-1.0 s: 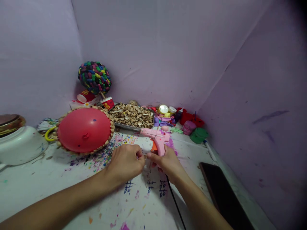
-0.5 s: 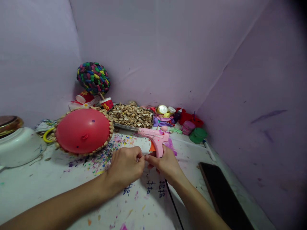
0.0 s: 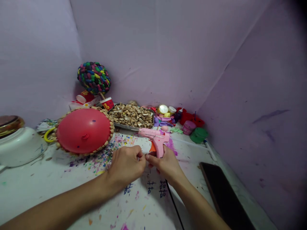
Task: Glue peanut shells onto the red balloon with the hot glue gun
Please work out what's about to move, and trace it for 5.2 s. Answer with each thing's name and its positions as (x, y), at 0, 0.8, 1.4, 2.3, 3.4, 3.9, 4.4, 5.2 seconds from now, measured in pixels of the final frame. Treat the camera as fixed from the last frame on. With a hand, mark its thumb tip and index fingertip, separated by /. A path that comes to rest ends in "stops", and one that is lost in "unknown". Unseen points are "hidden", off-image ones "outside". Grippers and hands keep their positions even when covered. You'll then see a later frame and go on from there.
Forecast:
pink hot glue gun: (157, 139) (163, 137) (162, 136) (160, 138) (163, 137) (166, 135) (170, 134) (180, 127)
small peanut shell: hidden (149, 154) (148, 152) (147, 155) (142, 147) (146, 156) (135, 139) hidden
left hand: (142, 156)/(140, 162) (149, 153)/(146, 158) (150, 150)/(147, 150) (146, 154)/(147, 158) (144, 147)/(140, 153) (148, 155)/(144, 160) (136, 139)/(133, 144) (143, 115)/(140, 113)
right hand: (147, 157)/(150, 151) (151, 154)/(155, 151) (149, 152)/(152, 149) (150, 154)/(153, 149) (151, 148)/(155, 148) unknown

